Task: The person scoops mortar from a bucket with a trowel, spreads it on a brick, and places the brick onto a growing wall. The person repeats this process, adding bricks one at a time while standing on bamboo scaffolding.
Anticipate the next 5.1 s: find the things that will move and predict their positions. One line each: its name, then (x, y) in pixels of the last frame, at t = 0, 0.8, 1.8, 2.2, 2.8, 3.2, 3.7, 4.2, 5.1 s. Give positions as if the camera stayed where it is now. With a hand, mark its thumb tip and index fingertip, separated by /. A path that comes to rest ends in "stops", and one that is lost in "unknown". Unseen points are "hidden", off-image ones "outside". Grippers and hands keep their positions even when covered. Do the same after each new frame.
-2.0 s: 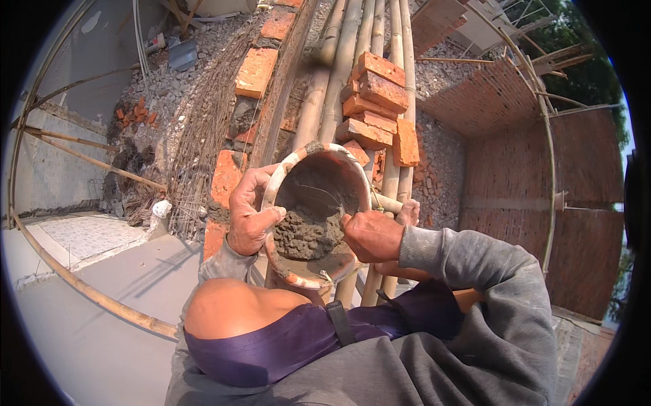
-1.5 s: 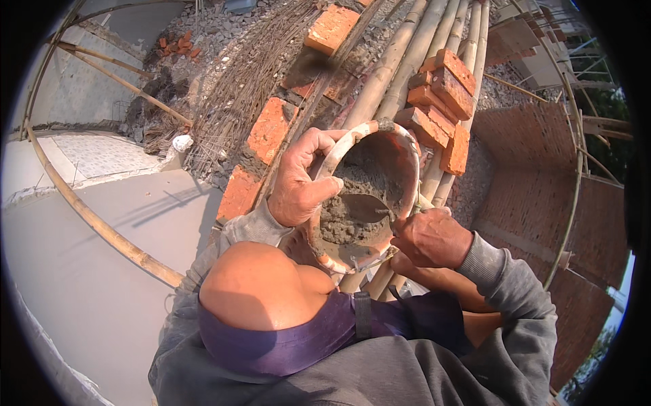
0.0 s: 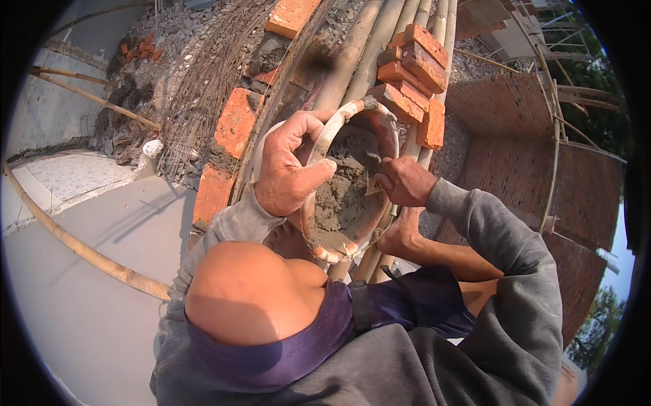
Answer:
white and orange mortar bucket: (346, 181) (339, 187) (329, 176) (332, 178) (340, 180) (344, 179) (350, 194) (318, 188) (332, 199)
wooden-handled trowel: (372, 167) (393, 136) (353, 203) (378, 164) (405, 141) (361, 190) (389, 195) (385, 180) (415, 173)
left hand: (326, 165)/(321, 145) (334, 176)/(329, 158) (301, 155)/(293, 143) (343, 151)/(330, 142) (341, 163)/(333, 139) (317, 165)/(315, 144) (318, 212)/(309, 195) (269, 221)/(252, 168) (301, 154)/(307, 146)
right hand: (383, 179)/(395, 178) (412, 172)/(412, 164) (393, 228)/(391, 215) (406, 199)/(416, 194) (473, 176)/(477, 170) (386, 202)/(392, 196) (423, 198)/(422, 191) (424, 182)/(423, 174) (454, 185)/(439, 169)

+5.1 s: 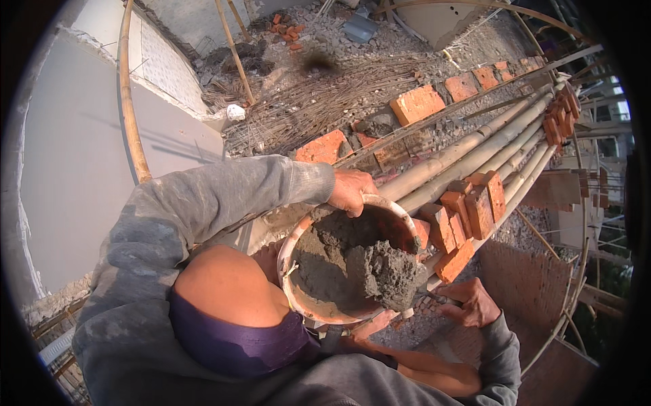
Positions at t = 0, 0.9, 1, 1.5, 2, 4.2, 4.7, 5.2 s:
white and orange mortar bucket: (346, 259) (349, 275) (351, 272) stops
wooden-handled trowel: (417, 285) (406, 314) (409, 307) (437, 177) (373, 120) (375, 292) (404, 256) (358, 301)
left hand: (349, 212)/(357, 211) (393, 272)/(404, 273) (408, 273)/(420, 268) (327, 83)/(327, 92) (342, 113)/(354, 121) (370, 230)/(395, 223) (376, 221)/(392, 224) (370, 218)/(385, 211)
right hand: (440, 312)/(437, 294) (420, 341)/(421, 330) (423, 337)/(424, 322) (461, 211)/(466, 201) (410, 134)/(413, 125) (403, 335)/(410, 321) (416, 316)/(423, 305) (373, 333)/(380, 327)

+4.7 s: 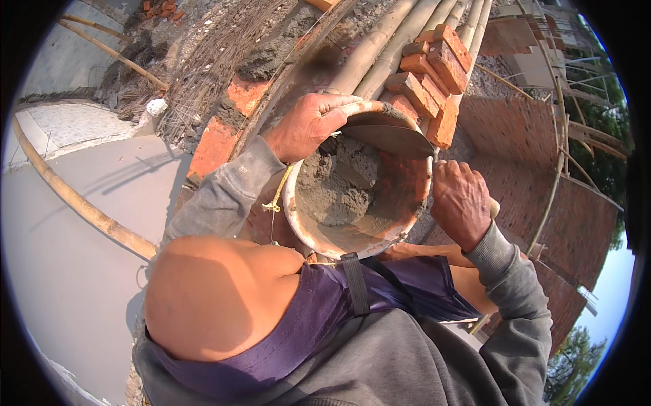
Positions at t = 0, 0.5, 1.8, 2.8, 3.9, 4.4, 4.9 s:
white and orange mortar bucket: (358, 181) (357, 180) (358, 184) (358, 184) (364, 188) (382, 205) (381, 208)
wooden-handled trowel: (397, 138) (374, 206) (229, 82) (361, 19) (401, 161) (434, 164) (380, 238)
left hand: (351, 113)/(369, 110) (342, 114)/(354, 99) (193, 85)/(211, 80) (236, 43)/(254, 39) (322, 187)/(350, 132) (374, 192)/(399, 152) (373, 207)/(403, 157)
right hand: (441, 195)/(442, 180) (406, 231)/(409, 221) (281, 75)/(275, 68) (410, 50)/(418, 62) (418, 204)/(420, 194) (456, 225)/(456, 217) (404, 254)/(399, 250)

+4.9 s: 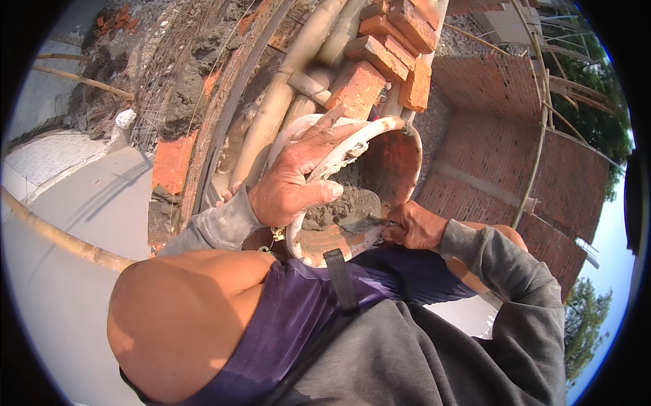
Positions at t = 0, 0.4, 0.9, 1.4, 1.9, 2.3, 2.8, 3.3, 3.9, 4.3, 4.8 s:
white and orange mortar bucket: (352, 191) (343, 181) (327, 167) (347, 177) (350, 181) (358, 183) (356, 179) (355, 170) (339, 170) (350, 184) (353, 176)
wooden-handled trowel: (361, 218) (349, 222) (351, 163) (379, 203) (407, 145) (395, 156) (369, 205) (346, 211) (340, 177) (410, 129) (371, 183)
left hand: (339, 193)/(368, 130) (317, 180)/(329, 120) (279, 136)/(294, 100) (345, 142)/(362, 107) (351, 140)/(371, 108) (371, 154)/(394, 113) (353, 158)/(377, 110) (338, 152)/(357, 107) (315, 122)/(340, 103) (360, 142)/(375, 109) (355, 138)/(370, 112)
right hand: (389, 232)/(383, 229) (379, 243)/(387, 252) (406, 180)/(392, 213) (412, 219)/(420, 212) (461, 185)/(465, 171) (428, 182)/(423, 169) (395, 215)/(390, 208) (376, 229)/(373, 235) (366, 196)/(378, 221) (450, 177)/(451, 170) (412, 222)/(425, 219)

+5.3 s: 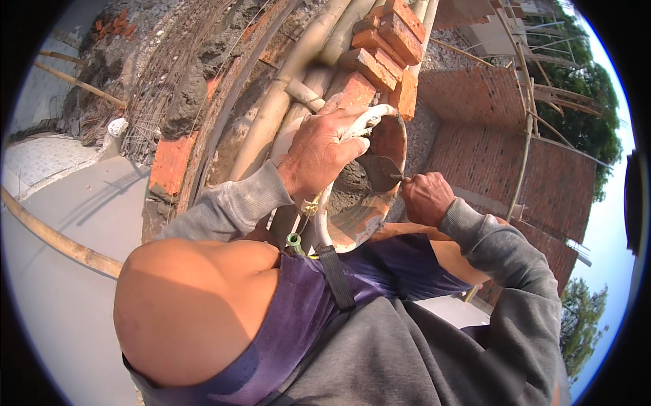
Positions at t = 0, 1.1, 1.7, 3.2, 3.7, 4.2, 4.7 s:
white and orange mortar bucket: (356, 181) (328, 163) stops
wooden-handled trowel: (381, 173) (292, 101) (171, 118) (196, 128) outside (420, 78) (343, 1)
left hand: (362, 143)/(372, 120) (141, 123)/(154, 102) (154, 133)/(172, 119) (173, 86)/(187, 68) (184, 61)/(200, 52) (163, 39)/(180, 29) (212, 79)/(203, 40)
right hand: (414, 198)/(415, 194) (358, 100)/(387, 87) (211, 95)/(215, 89) (234, 108)/(229, 109) outside (490, 110)/(497, 99) (433, 52)/(438, 46)

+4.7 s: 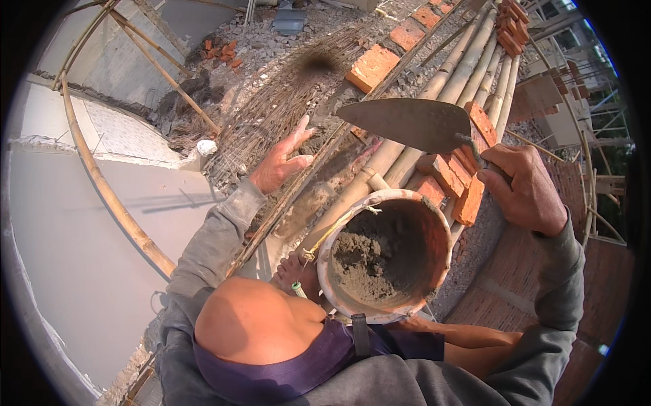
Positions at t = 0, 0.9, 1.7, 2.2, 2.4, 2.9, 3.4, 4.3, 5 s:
wooden-handled trowel: (422, 125) (395, 80) (399, 277) (399, 277) (399, 277) (399, 277) (399, 277) (399, 277) (414, 281)
red clay brick: (474, 146) (474, 146) (474, 146) (470, 147) (477, 146) (355, 56) (321, 96) (329, 104) (324, 108)
left hand: (310, 160)/(308, 119) (266, 117)/(273, 104) (392, 314)/(412, 262) (389, 233)/(411, 218) (458, 170)/(491, 130) (351, 100)/(349, 27) (326, 118)/(324, 86) (325, 122)/(318, 93) (314, 112)/(310, 93)
right hand: (486, 177)/(493, 170) (439, 117)/(442, 132) (484, 175)/(499, 157) (473, 172)/(483, 170) (486, 163)/(494, 154) (466, 109)/(469, 53) (486, 248)/(486, 228) (434, 286)/(448, 254) (476, 300)/(467, 282)

